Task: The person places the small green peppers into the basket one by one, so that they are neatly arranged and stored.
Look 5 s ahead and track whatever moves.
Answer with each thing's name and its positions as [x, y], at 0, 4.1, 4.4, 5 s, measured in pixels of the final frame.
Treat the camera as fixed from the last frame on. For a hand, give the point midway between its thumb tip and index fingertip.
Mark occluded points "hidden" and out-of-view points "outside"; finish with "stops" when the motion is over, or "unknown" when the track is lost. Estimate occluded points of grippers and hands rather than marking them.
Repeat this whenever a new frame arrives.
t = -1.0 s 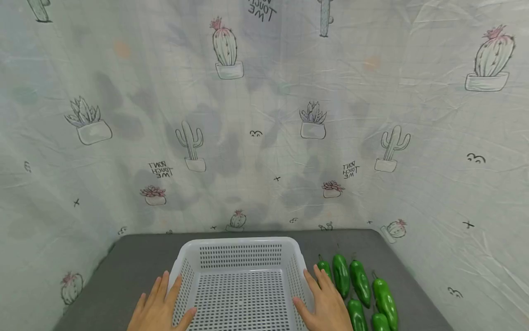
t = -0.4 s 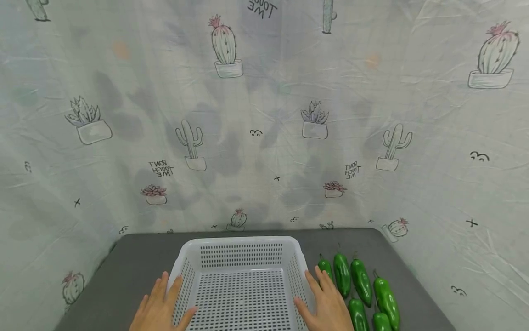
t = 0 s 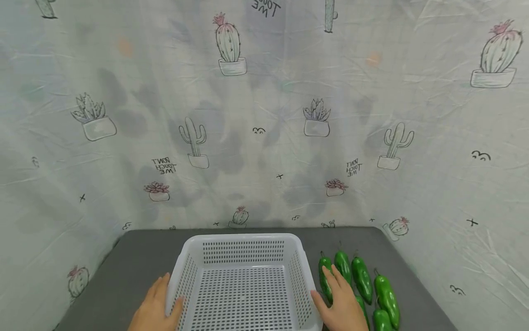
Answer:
green pepper: [382, 321] [383, 320] [382, 311] [331, 269]
right hand: [314, 281] outside [374, 312] [323, 264]

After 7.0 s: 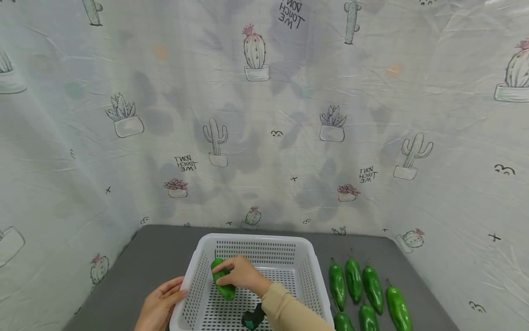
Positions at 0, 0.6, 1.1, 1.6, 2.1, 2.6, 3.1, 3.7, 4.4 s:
green pepper: [222, 279] [219, 284] [215, 290] stops
right hand: [211, 282] [206, 288] [204, 293] [202, 298] [203, 289] [231, 264] [290, 247] [349, 273] [373, 319]

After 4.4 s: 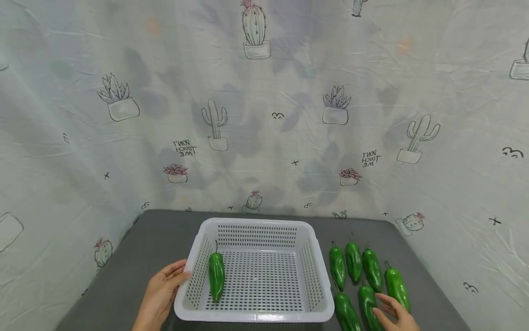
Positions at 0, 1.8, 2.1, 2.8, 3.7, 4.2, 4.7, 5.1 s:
green pepper: [369, 309] hidden hidden hidden [355, 279] [331, 251] [308, 238] [280, 239]

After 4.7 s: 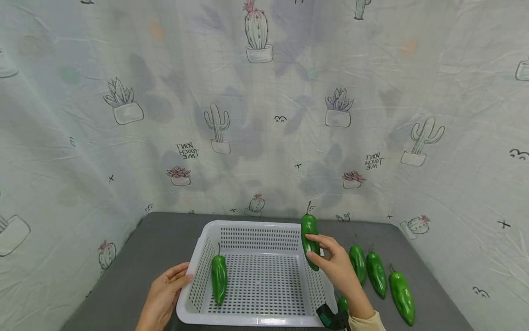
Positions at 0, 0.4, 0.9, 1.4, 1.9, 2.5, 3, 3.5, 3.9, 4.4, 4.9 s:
green pepper: [310, 242] [282, 242] [258, 246] [243, 253] [236, 264] [235, 271] [236, 275] stops
right hand: [304, 246] [276, 246] [250, 251] [235, 262] [227, 276] [229, 281] [230, 286] [228, 288] [227, 283] [229, 269] [243, 248]

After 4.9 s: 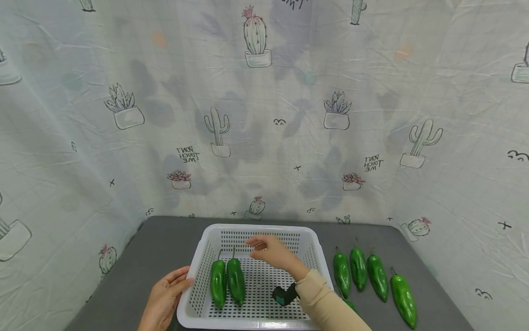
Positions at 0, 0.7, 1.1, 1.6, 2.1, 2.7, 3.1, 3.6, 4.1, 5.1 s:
green pepper: [350, 306] [350, 306] [350, 306] [350, 306] [350, 306] [350, 317] [350, 318] [350, 319] [351, 318] [357, 313]
right hand: [243, 251] [297, 231] [337, 245] [355, 285] [347, 312] [344, 316] [341, 317] [340, 315] [341, 315] [346, 305]

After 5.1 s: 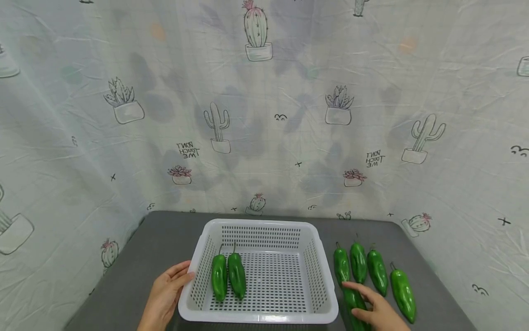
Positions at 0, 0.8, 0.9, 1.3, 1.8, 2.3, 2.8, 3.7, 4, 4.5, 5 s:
green pepper: [356, 308] [351, 290] [350, 286] [342, 274] [326, 259] [301, 249] [280, 250] [257, 266] [255, 270] [252, 275] [249, 277]
right hand: [345, 300] [339, 274] [338, 270] [330, 258] [316, 248] [292, 239] [271, 239] [244, 260] [243, 265] [240, 270] [238, 272]

